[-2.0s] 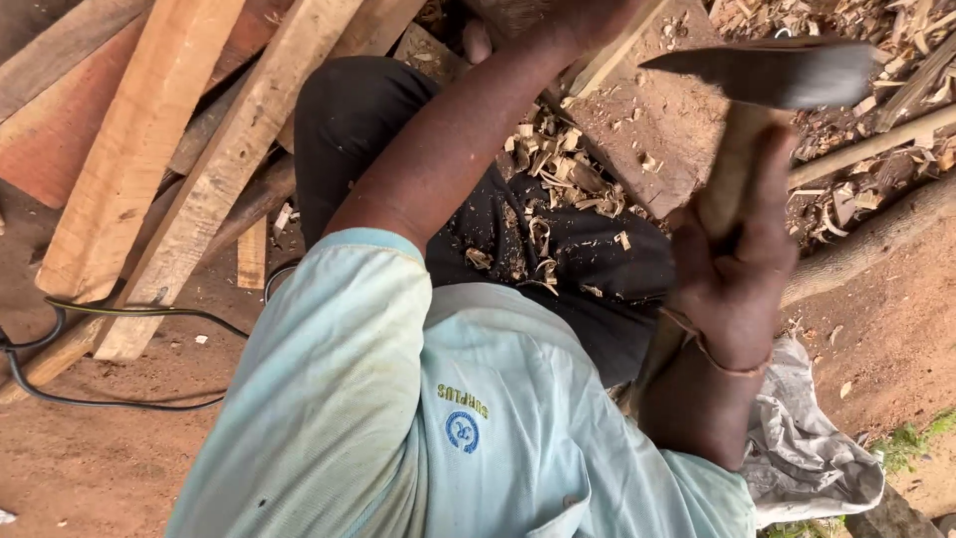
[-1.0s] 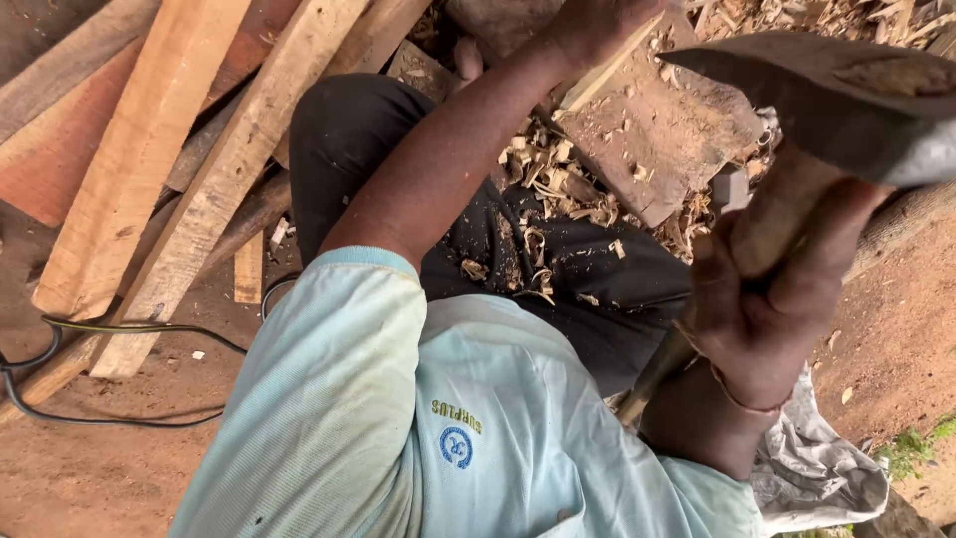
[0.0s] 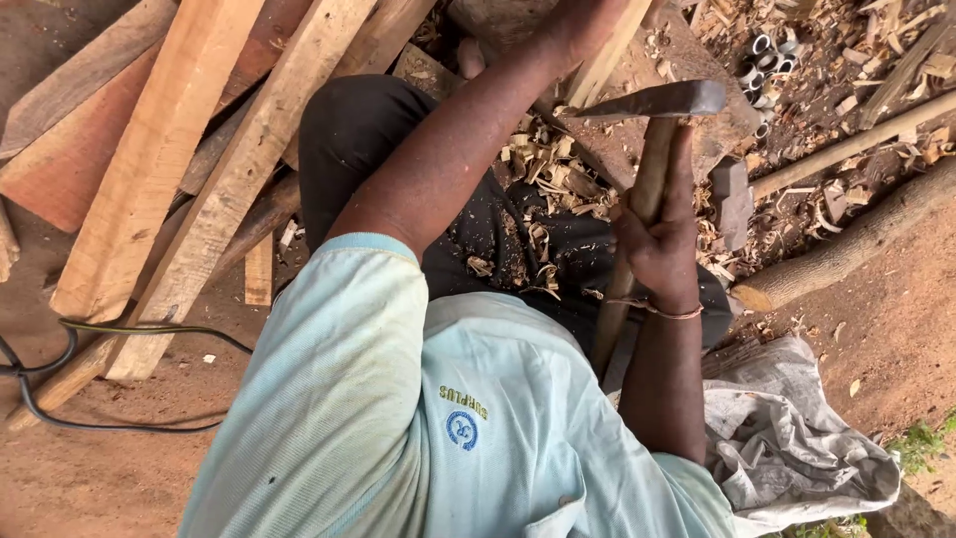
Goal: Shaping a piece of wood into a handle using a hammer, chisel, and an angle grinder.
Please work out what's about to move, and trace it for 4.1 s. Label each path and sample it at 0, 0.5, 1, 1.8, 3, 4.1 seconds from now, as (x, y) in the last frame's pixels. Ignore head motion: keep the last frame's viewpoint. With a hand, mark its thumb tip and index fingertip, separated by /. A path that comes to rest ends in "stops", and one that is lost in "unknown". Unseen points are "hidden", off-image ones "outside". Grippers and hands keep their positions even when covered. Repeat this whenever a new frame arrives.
adze hammer with wooden handle: (653, 172) (662, 182) (658, 197) (822, 194) (711, 188) (841, 266)
short pale wooden handle blank: (609, 52) (603, 82) (613, 60) (607, 77) (595, 100) (598, 80)
left hand: outside/(651, 15) (661, 24)/(658, 8) outside/(646, 34) (662, 26)/(648, 52) (648, 41)/(646, 50) (638, 42)/(642, 30)
right hand: (626, 209)/(692, 131) (639, 215)/(700, 150) (632, 231)/(691, 165) (693, 225)/(802, 158) (681, 262)/(785, 184) (683, 270)/(793, 218)

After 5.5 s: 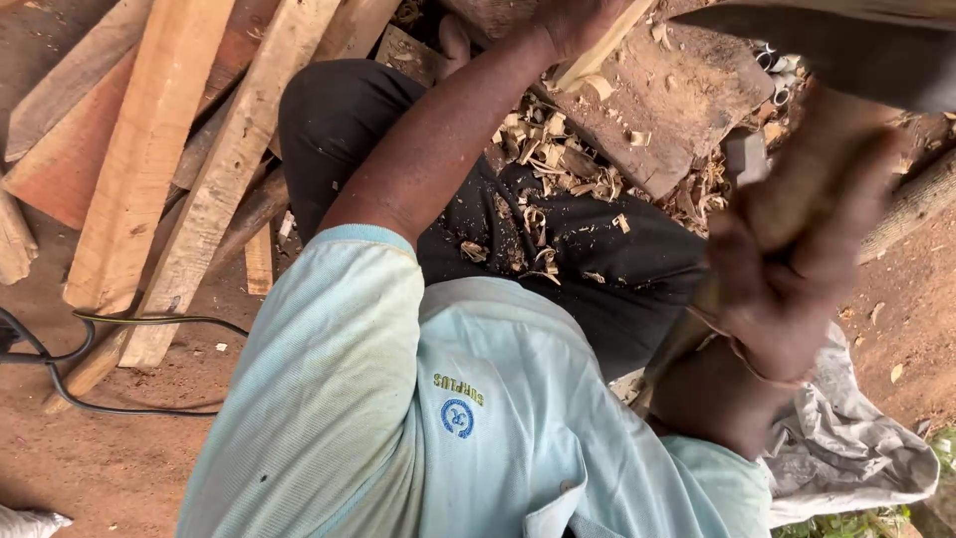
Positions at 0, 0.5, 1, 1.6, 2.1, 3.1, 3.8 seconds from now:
adze hammer with wooden handle: (807, 172) (788, 185) (703, 153) (730, 156) (712, 146) (735, 138) (822, 140)
short pale wooden handle blank: hidden (616, 58) (685, 162) outside outside (623, 31) (613, 19)
right hand: (714, 219)/(845, 158) (690, 220)/(773, 141) (674, 199)/(739, 110) (690, 184)/(788, 111) (679, 179)/(760, 106) (698, 192)/(795, 95) (715, 168)/(845, 72)

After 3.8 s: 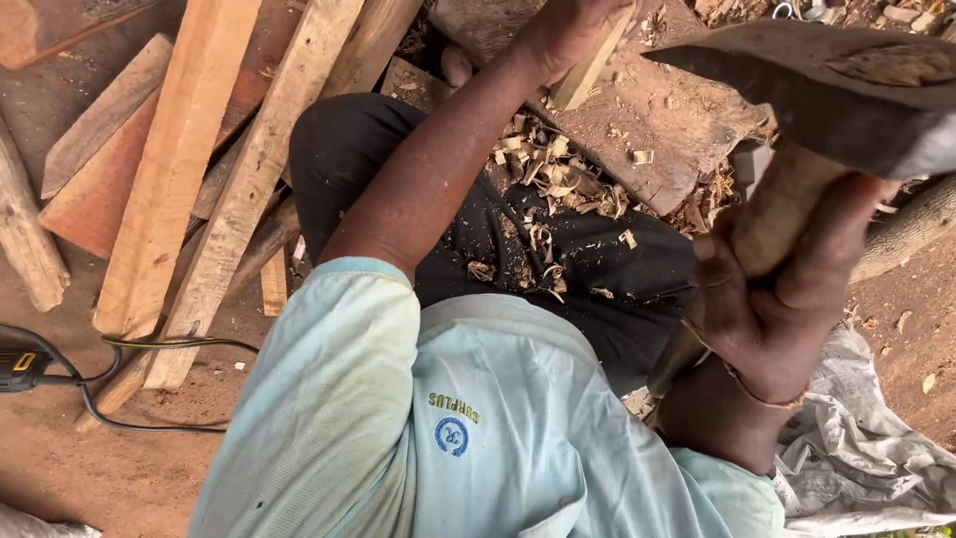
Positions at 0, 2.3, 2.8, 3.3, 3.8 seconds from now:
adze hammer with wooden handle: (784, 202) (713, 184) (737, 160) (670, 178) (693, 153)
short pale wooden handle blank: (593, 60) hidden hidden hidden (632, 49)
right hand: (690, 220)/(793, 147) (679, 224)/(779, 157) (689, 212)/(789, 137) (653, 216)/(688, 144) (651, 212)/(718, 143)

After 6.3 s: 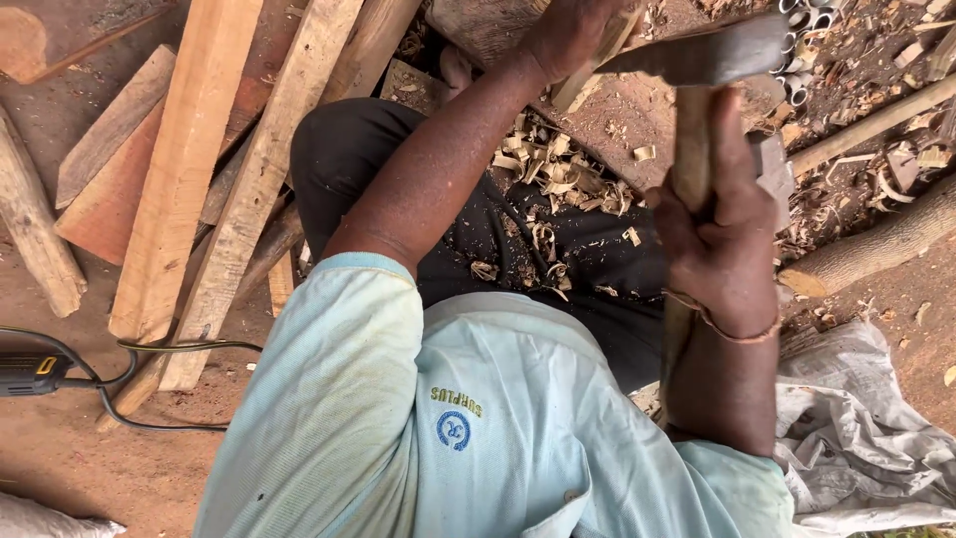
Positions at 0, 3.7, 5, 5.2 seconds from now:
adze hammer with wooden handle: (692, 149) (682, 171) (679, 161) (680, 161)
short pale wooden handle blank: hidden (586, 26) (622, 41) (623, 40)
right hand: (666, 187)/(742, 112) (663, 197)/(720, 120) (645, 193)/(712, 116) (647, 195)/(717, 114)

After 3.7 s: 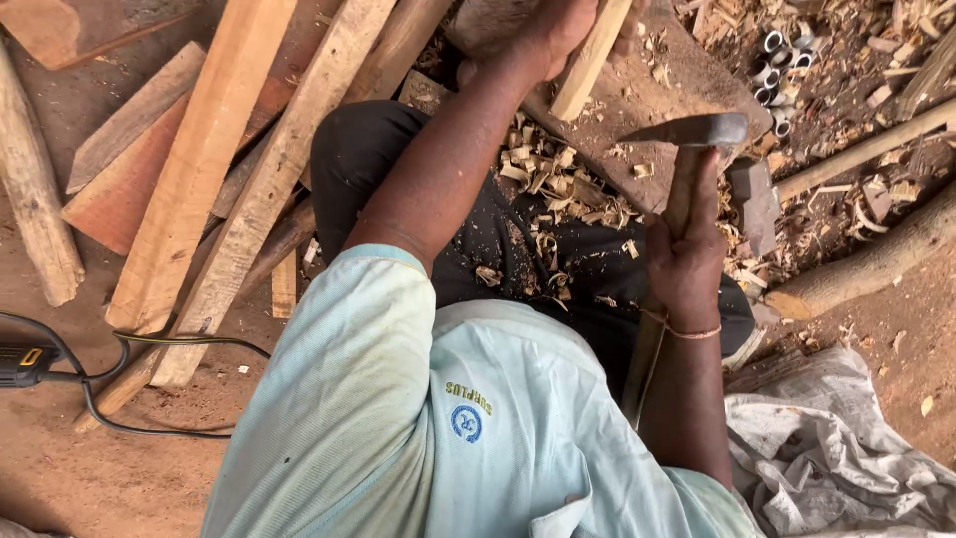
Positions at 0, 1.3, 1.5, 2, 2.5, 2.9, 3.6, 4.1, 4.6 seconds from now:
adze hammer with wooden handle: (683, 191) (679, 183) (680, 183) (797, 217) (842, 240) (760, 193) (720, 199) (799, 249) (750, 220)
short pale wooden handle blank: (593, 57) (627, 72) (627, 72) (624, 78) (620, 83) (617, 79) (614, 84) (603, 79) (601, 77)
left hand: (627, 8)/outside (661, 43)/outside (662, 44)/outside (651, 22)/(642, 55) (648, 23)/(646, 54) (651, 32)/(644, 60) (651, 31)/(636, 60) (634, 4)/(637, 48) (639, 2)/(634, 55)
right hand: (662, 216)/(720, 146) (645, 212)/(712, 142) (647, 213)/(717, 141) (711, 263)/(846, 184) (753, 256)/(924, 209) (719, 230)/(824, 156) (678, 247)/(753, 173) (725, 276)/(877, 212) (699, 238)/(812, 183)

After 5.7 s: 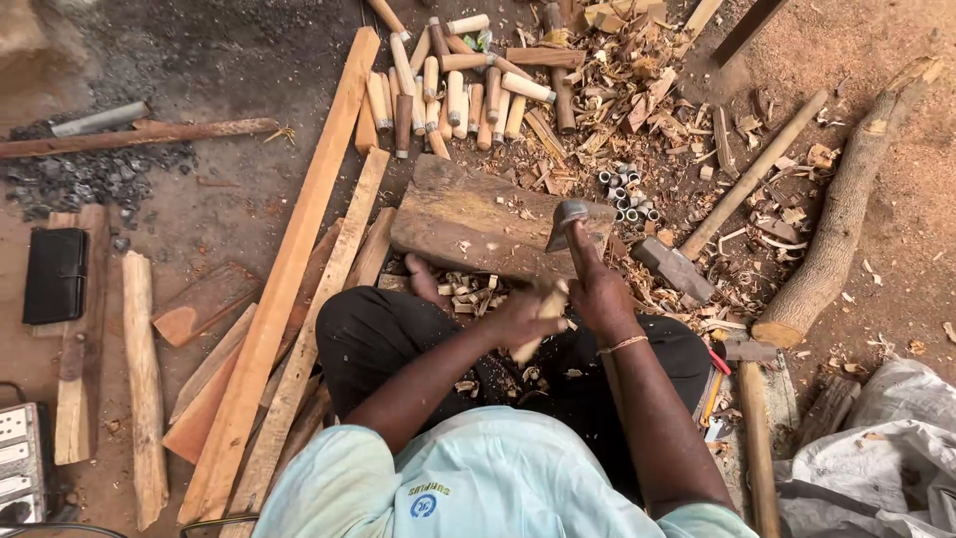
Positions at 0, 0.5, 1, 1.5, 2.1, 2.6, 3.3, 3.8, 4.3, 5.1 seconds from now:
adze hammer with wooden handle: (574, 251) (601, 256) (598, 262) (571, 292) (583, 282) (767, 316) hidden hidden hidden (653, 415)
short pale wooden handle blank: (541, 320) (465, 263) (460, 235) (460, 246) (463, 235) (470, 255) (477, 260) (538, 232) stops
yellow and black angle grinder: (161, 490) (161, 490) (161, 490) (161, 490) (161, 490) (161, 490) (161, 490) (161, 490) outside (122, 527)
left hand: (565, 322)/(556, 291) (489, 249)/(457, 234) (472, 252)/(462, 232) (463, 238)/(450, 221) (435, 222)/(426, 210) (461, 267)/(456, 251) (461, 277)/(460, 264) (448, 278)/(426, 254) outside (181, 449)/(204, 424)
right hand: (577, 286)/(583, 223) (589, 290)/(581, 232) (576, 300)/(579, 238) (577, 321)/(569, 262) (577, 312)/(582, 250) (786, 329)/(765, 290) unknown

